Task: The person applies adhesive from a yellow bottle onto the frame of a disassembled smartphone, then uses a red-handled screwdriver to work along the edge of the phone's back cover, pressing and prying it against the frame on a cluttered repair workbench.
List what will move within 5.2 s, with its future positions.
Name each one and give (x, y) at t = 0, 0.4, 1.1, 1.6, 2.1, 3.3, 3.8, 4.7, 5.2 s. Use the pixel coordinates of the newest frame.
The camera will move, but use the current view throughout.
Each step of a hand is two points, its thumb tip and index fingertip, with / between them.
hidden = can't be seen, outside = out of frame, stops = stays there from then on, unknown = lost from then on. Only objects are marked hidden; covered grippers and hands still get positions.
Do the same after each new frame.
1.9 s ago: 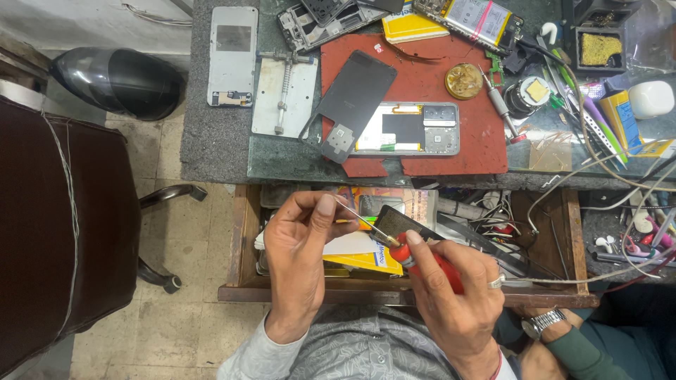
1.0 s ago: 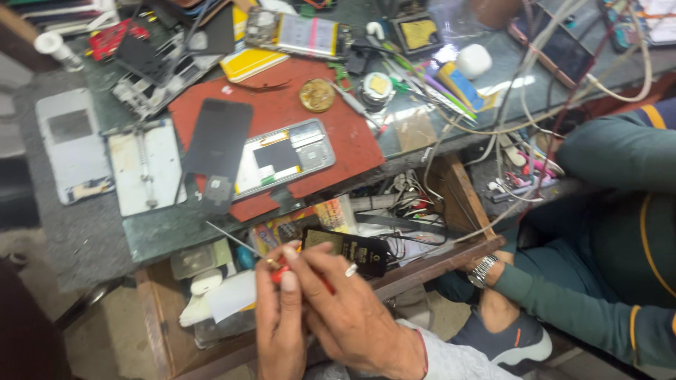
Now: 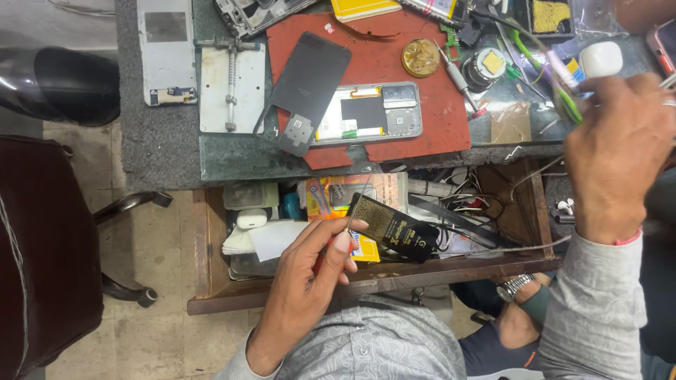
red-handled rotary tool with thin metal shaft: (334, 249) (338, 285) (354, 298) (351, 299) (343, 298) (344, 300) (342, 296) (327, 275) (327, 275)
silver metal tweezers: (587, 97) (615, 66) (407, 182) (402, 194) (398, 199) (405, 210) (406, 214) (413, 198) (405, 199)
left hand: (344, 237)/(361, 228) (346, 242)/(361, 258) (365, 258)/(372, 281) (361, 260)/(371, 281) (352, 257)/(365, 282) (358, 265)/(367, 291) (361, 268)/(365, 290) (358, 259)/(356, 272) (353, 260)/(352, 259)
right hand: (600, 119)/(590, 107) (605, 109)/(608, 100) (416, 208)/(416, 183) (407, 213)/(407, 190) (408, 202)/(394, 192) (410, 209)/(402, 219) (411, 215)/(404, 225) (422, 200)/(404, 198) (414, 202)/(395, 199)

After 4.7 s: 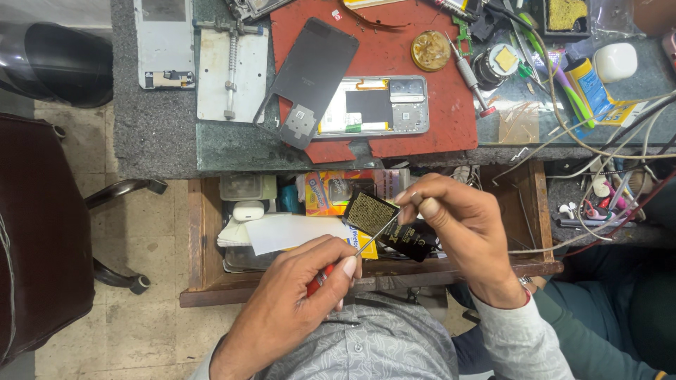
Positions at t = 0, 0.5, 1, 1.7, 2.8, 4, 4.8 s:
red-handled rotary tool with thin metal shaft: (322, 278) (322, 278) (321, 278) (332, 304) (319, 273) (316, 274) (312, 279)
silver metal tweezers: (414, 202) (405, 202) (404, 206) (404, 209) (406, 195) (395, 199) (393, 209)
left hand: (354, 263)/(352, 275) (349, 264)/(349, 261) (349, 268)/(347, 270) (349, 268)/(353, 295) (346, 259)/(346, 256) (345, 258)/(342, 257) (341, 265)/(341, 263)
right hand: (424, 204)/(405, 201) (415, 206)/(395, 201) (410, 209)/(397, 210) (411, 213)/(393, 211) (415, 203)/(395, 194) (405, 206)/(388, 199) (402, 209)/(392, 220)

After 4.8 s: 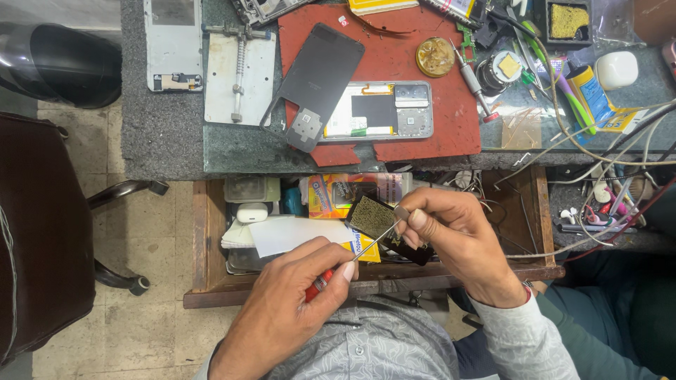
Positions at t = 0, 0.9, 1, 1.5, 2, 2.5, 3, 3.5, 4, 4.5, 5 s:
red-handled rotary tool with thin metal shaft: (320, 284) (319, 282) (320, 282) (320, 282) (320, 283) (326, 275) (369, 263) (391, 239) (389, 248) (392, 252) (399, 246)
silver metal tweezers: (402, 214) (403, 203) (405, 200) (399, 204) (399, 204) (398, 199) (573, 65) (542, 83) stops
left hand: (349, 270)/(348, 267) (348, 268)/(346, 260) (348, 268)/(347, 259) (347, 265)/(347, 257) (348, 267)/(348, 259) (353, 260)/(352, 255) (361, 220)/(382, 220) (304, 158)/(315, 162) (328, 197)/(333, 185) (324, 201)/(327, 200) (264, 147)/(274, 138)
right hand: (409, 214)/(399, 225) (413, 209)/(396, 203) (414, 207)/(396, 202) (411, 210)/(394, 203) (406, 209)/(394, 204) (424, 198)/(413, 187) (568, 85)/(571, 73) (383, 252)/(388, 206) (391, 254)/(383, 222) (386, 261)/(386, 229) (396, 253)/(391, 223)

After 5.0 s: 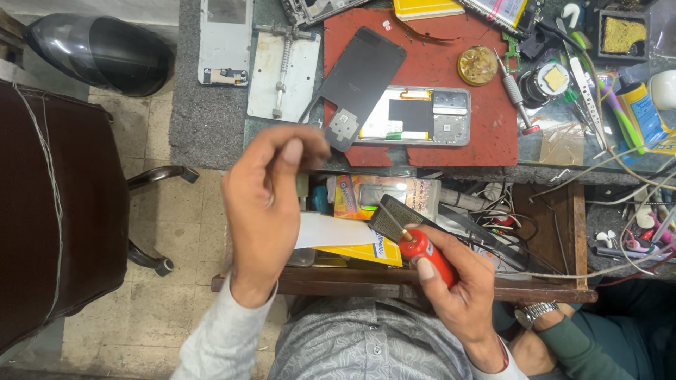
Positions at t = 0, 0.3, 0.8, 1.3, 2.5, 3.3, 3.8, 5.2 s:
red-handled rotary tool with thin metal shaft: (425, 254) (430, 249) (432, 250) (437, 244) (430, 270) (432, 277) (428, 281) (435, 277)
black phone back cover: (356, 88) (363, 83) (364, 79) (358, 73) (365, 230) (351, 261) (343, 263) (356, 261)
left hand: (303, 146)/(313, 138) (351, 119)/(334, 75) (370, 127)/(338, 68) (348, 82)/(341, 51) (321, 179)/(363, 139) (319, 198)/(397, 181) (309, 198)/(392, 182) (321, 189)/(415, 184)
right hand: (421, 261)/(418, 230) (427, 255)/(425, 228) (425, 255)/(427, 227) (435, 250)/(432, 224) (420, 273)/(427, 238) (421, 282)/(426, 240) (416, 286)/(419, 246) (422, 282)/(429, 241)

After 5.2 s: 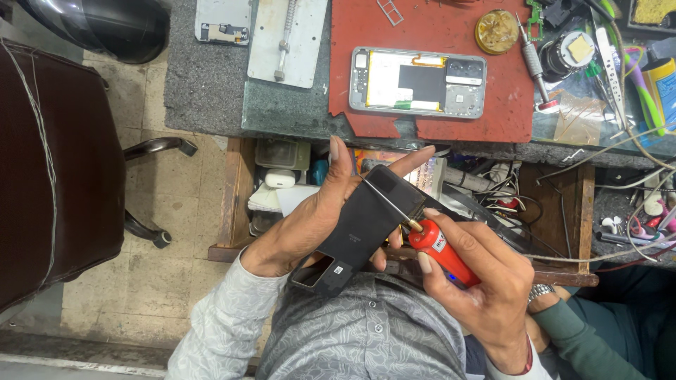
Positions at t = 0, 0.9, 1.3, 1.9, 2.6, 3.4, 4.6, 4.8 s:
red-handled rotary tool with thin metal shaft: (438, 249) (433, 257) (441, 238) (465, 221) (447, 230) (440, 234) (443, 231) (436, 233)
black phone back cover: (357, 230) (358, 226) (371, 239) (389, 175) (385, 180) (383, 175) (385, 178) (388, 178)
left hand: (325, 146)/(423, 152) (323, 139)/(425, 161) (358, 151)/(419, 203) (376, 194)/(391, 156) (373, 196)/(387, 156) (369, 193)/(383, 152) (373, 199)/(388, 158) (372, 198)/(388, 157)
right hand: (424, 254)/(434, 212) (420, 264)/(425, 222) (436, 245)/(428, 210) (455, 225)/(466, 190) (432, 233)/(451, 199) (428, 236)/(445, 199) (429, 232)/(449, 195) (420, 237)/(441, 198)

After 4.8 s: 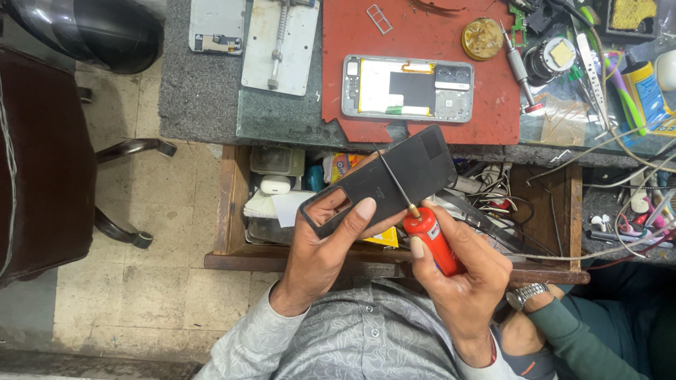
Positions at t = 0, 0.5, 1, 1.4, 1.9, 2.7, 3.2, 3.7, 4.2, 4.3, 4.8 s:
red-handled rotary tool with thin metal shaft: (430, 235) (436, 233) (432, 235) (427, 238) (414, 244) (415, 242) (415, 243) (407, 246) stops
right hand: (415, 240)/(434, 201) (419, 235)/(441, 199) (415, 239)/(435, 199) (411, 241)/(431, 201) (400, 247)/(416, 207) (398, 246)/(417, 205) (399, 245)/(419, 205) (391, 249)/(409, 209) stops

